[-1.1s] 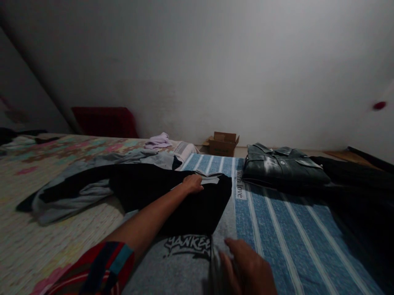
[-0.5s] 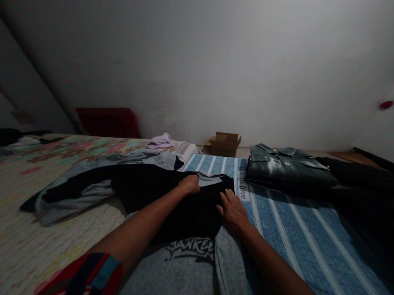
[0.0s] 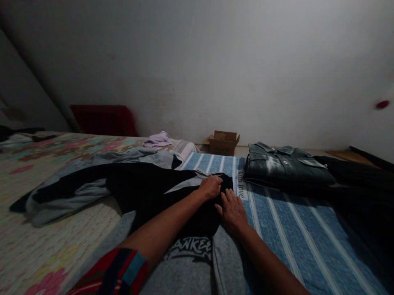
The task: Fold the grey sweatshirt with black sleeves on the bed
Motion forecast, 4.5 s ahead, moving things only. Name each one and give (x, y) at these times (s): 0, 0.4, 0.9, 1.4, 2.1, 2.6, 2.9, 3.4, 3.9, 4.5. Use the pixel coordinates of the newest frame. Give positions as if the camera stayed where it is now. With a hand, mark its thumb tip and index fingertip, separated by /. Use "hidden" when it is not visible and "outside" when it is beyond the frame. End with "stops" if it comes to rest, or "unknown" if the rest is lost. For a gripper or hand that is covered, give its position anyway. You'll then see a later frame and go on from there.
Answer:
left hand: (219, 187)/(222, 187) (225, 189)/(229, 187) (225, 179)/(229, 175) (225, 178)/(229, 175) (227, 187)/(222, 184) (233, 186)/(230, 182) (234, 185)/(230, 183) (232, 182)/(232, 180) (236, 177)/(233, 175) (236, 174)/(233, 172)
right hand: (217, 206)/(221, 194) (218, 208)/(223, 195) (219, 213)/(223, 199) (211, 230)/(216, 211) (234, 237)/(234, 222) (233, 235)/(235, 217) (233, 235)/(234, 218) (234, 237)/(236, 217) (227, 213)/(225, 213) (216, 204)/(220, 193)

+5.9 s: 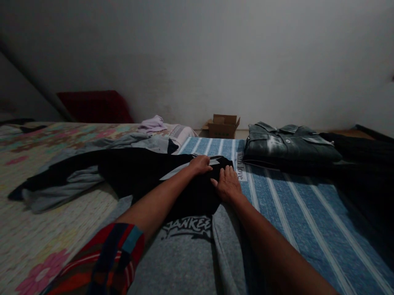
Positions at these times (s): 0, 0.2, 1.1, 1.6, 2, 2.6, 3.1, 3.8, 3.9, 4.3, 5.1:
grey sweatshirt with black sleeves: (180, 213) (181, 213) (166, 232) (161, 244) (159, 245) (156, 261) (155, 260) (153, 257) (150, 257) (153, 246) (161, 236)
left hand: (211, 169)/(209, 167) (205, 175)/(207, 171) (222, 262)/(224, 250) (225, 249)/(224, 242) (215, 261)/(213, 256) (214, 271)/(217, 249) (212, 276)/(215, 255) (209, 276)/(211, 259) (210, 274)/(210, 260) (214, 204)/(216, 204) (213, 211)/(212, 206)
right hand: (212, 179)/(223, 169) (213, 179)/(223, 169) (240, 219)/(241, 214) outside outside outside unknown

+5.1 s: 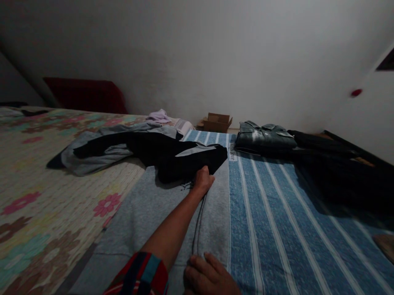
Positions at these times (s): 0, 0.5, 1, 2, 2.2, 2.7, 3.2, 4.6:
grey sweatshirt with black sleeves: (179, 188) (178, 190) (177, 191) (175, 190) (175, 191) (174, 190) (175, 193) (175, 196)
left hand: (212, 178)/(211, 175) (211, 187)/(209, 173) (213, 196)/(214, 193) (209, 206)/(216, 200) (209, 206)/(216, 200) (222, 229)/(225, 215) (223, 236)/(225, 215) (202, 253)/(202, 227)
right hand: outside/(182, 290) outside outside (208, 289)/(204, 290) (203, 294)/(199, 292) (205, 291)/(195, 285) outside outside

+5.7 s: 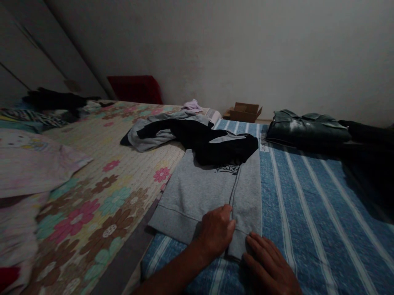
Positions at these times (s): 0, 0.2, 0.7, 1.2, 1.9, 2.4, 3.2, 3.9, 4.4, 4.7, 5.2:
grey sweatshirt with black sleeves: (212, 172) (212, 171) (213, 171) (212, 171) (212, 168) (210, 166) (208, 164) (211, 161) (210, 164) (209, 162) (209, 161)
left hand: (233, 222)/(233, 216) (233, 224)/(233, 219) (231, 223)/(235, 221) (240, 232)/(246, 229) (238, 243)/(247, 223) (238, 227)/(243, 218) (202, 149)/(197, 146) (246, 146)/(248, 144) (251, 148)/(247, 143) (252, 144)/(246, 141) (241, 138)/(240, 138)
right hand: (256, 267)/(246, 259) (257, 267)/(247, 259) (256, 266)/(247, 259) (255, 264)/(247, 258) (253, 260)/(248, 253) (255, 228)/(249, 227) (237, 166)/(237, 158) (236, 167)/(237, 154) (234, 168)/(235, 157) (233, 166)/(235, 156) (232, 165)/(235, 158)

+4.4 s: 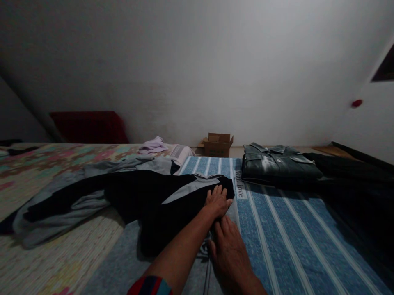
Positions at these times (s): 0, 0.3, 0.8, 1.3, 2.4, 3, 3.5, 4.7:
left hand: (232, 200)/(226, 191) (232, 193)/(224, 189) (218, 185)/(218, 184) (216, 182)/(218, 181) (210, 185)/(212, 185) (199, 201)/(188, 195) (198, 203)/(189, 196) (196, 205)/(191, 199)

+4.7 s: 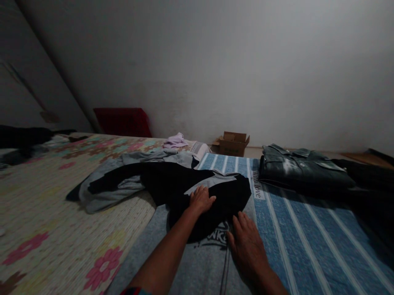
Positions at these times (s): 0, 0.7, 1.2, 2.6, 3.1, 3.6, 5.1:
grey sweatshirt with black sleeves: (197, 231) (195, 236) (195, 237) (191, 233) (193, 233) (192, 228) (194, 222)
left hand: (214, 197)/(209, 191) (179, 205)/(174, 194) (167, 206)/(172, 198) unknown

